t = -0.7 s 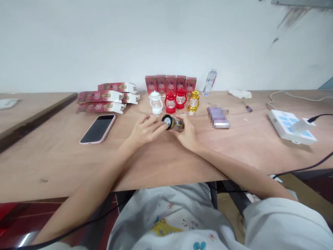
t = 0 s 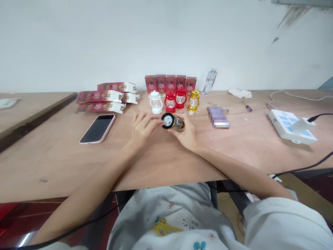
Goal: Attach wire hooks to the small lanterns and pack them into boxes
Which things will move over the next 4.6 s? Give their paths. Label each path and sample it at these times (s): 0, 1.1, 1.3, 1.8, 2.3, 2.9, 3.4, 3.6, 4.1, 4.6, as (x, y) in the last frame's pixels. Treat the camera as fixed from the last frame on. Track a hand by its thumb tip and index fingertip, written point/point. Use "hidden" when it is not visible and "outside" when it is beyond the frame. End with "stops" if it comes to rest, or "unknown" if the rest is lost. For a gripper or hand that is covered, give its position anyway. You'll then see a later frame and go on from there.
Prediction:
bronze mini lantern: (173, 122) (174, 122) (172, 119) (173, 117) (174, 126) (170, 128) (167, 133) stops
left hand: (162, 123)/(163, 122) (163, 125)/(166, 124) (155, 119)/(159, 112) (144, 126)/(144, 128) (141, 108)/(142, 112) (152, 109)/(145, 117) stops
right hand: (168, 130)/(174, 116) (168, 130)/(174, 116) (167, 129)/(174, 114) (174, 120)/(180, 113) (172, 123)/(178, 113) (165, 136)/(170, 118) (167, 137)/(165, 127) (168, 135)/(166, 126) stops

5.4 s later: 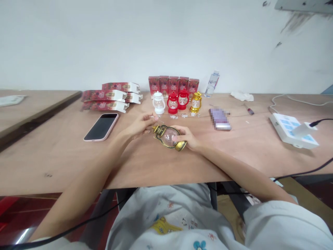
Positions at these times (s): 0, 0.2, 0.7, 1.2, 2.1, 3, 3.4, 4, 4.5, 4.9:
bronze mini lantern: (170, 137) (170, 137) (169, 136) (168, 131) (171, 123) (179, 121) (183, 119) (185, 115) stops
red cardboard lantern box: (104, 95) (104, 95) (104, 95) (104, 95) (104, 95) (104, 95) (106, 100) (155, 112) (164, 120) (164, 123)
left hand: (162, 119)/(154, 122) (163, 121)/(155, 123) (161, 121)/(154, 123) (143, 103)/(145, 106) (172, 135)/(168, 124) (124, 118)/(126, 116) (128, 108)/(118, 98) (156, 121)/(153, 111) (162, 129)/(160, 129) (165, 135)/(161, 128)
right hand: (171, 140)/(166, 131) (171, 141)/(166, 131) (170, 141)/(167, 130) (166, 138)/(168, 124) (169, 134)/(174, 120) unknown

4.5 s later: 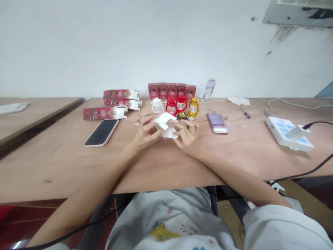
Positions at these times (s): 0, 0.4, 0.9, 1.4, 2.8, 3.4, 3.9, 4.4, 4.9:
bronze mini lantern: (183, 119) (183, 119) (183, 119) (183, 119) (183, 119) (181, 125) (173, 114) (163, 103) (160, 114)
red cardboard lantern box: (162, 126) (162, 128) (162, 132) (160, 132) (164, 127) (155, 124) (158, 127) (161, 129) (161, 129)
left hand: (161, 134)/(159, 134) (164, 140)/(160, 133) (163, 139)/(166, 122) (163, 136)/(164, 129) unknown
right hand: (173, 135)/(175, 139) (176, 135)/(174, 137) (175, 140)/(171, 139) (171, 135)/(169, 130) (167, 139)/(166, 128) (176, 127)/(178, 114) (173, 109)/(179, 87) (162, 105)/(172, 83) (159, 119)/(159, 113)

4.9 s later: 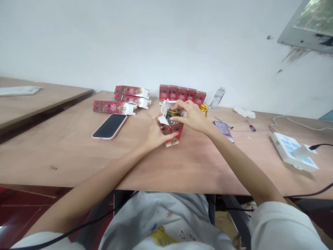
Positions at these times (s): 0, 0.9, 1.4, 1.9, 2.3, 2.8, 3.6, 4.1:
red cardboard lantern box: (172, 131) (177, 136) (175, 135) (177, 119) (165, 80) (164, 95) (166, 98) (166, 98)
white mini lantern: (166, 109) (166, 109) (166, 109) (166, 109) (166, 109) (166, 109) (162, 106) (190, 125)
left hand: (177, 134)/(164, 115) (178, 141)/(179, 122) (178, 138)/(172, 117) (175, 139)/(167, 114) (157, 122)/(154, 119) (160, 127)/(159, 123) (160, 127)/(160, 120) (164, 121)/(164, 121)
right hand: (171, 120)/(171, 114) (180, 120)/(183, 97) (176, 121)/(167, 117) (177, 119)/(174, 96) (163, 81)/(167, 64) (163, 99)/(163, 88) (164, 110)/(160, 101) (194, 122)/(189, 123)

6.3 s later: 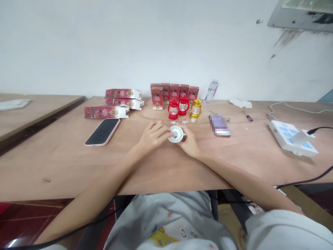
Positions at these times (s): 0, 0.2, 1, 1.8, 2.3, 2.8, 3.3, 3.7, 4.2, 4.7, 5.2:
white mini lantern: (176, 134) (177, 135) (177, 135) (180, 131) stops
left hand: (169, 134)/(173, 135) (168, 134)/(173, 134) (157, 124)/(157, 124) (178, 129)/(176, 131) (179, 131)/(173, 136) (160, 124)/(158, 121) (159, 125)/(160, 124) (159, 124)/(161, 124) (167, 119)/(166, 120) (172, 128)/(177, 129) (172, 128)/(177, 129)
right hand: (174, 140)/(173, 128) (175, 140)/(174, 129) (176, 140)/(174, 129) (183, 135)/(181, 124) (183, 136)/(179, 126) (177, 136)/(181, 124) stops

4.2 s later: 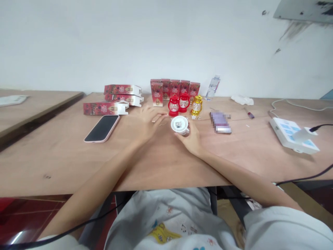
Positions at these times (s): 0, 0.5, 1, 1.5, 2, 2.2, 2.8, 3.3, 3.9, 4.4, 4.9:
small white battery cover: hidden hidden hidden hidden hidden hidden hidden (160, 114) (171, 124) stops
left hand: (167, 116)/(167, 117) (173, 125)/(178, 126) (172, 125)/(177, 126) (170, 130)/(180, 126) (166, 128)/(178, 121) (164, 124)/(174, 115) (155, 122)/(154, 124) (162, 112)/(161, 111) (176, 124)/(176, 122) (177, 126)/(177, 124) (176, 126)/(174, 125)
right hand: (176, 133)/(181, 121) (178, 133)/(180, 122) (178, 134)/(179, 122) (178, 133)/(181, 121) (175, 133)/(183, 119) (175, 133)/(183, 120) (177, 130)/(181, 121) (171, 139)/(176, 123) (170, 142)/(174, 123) stops

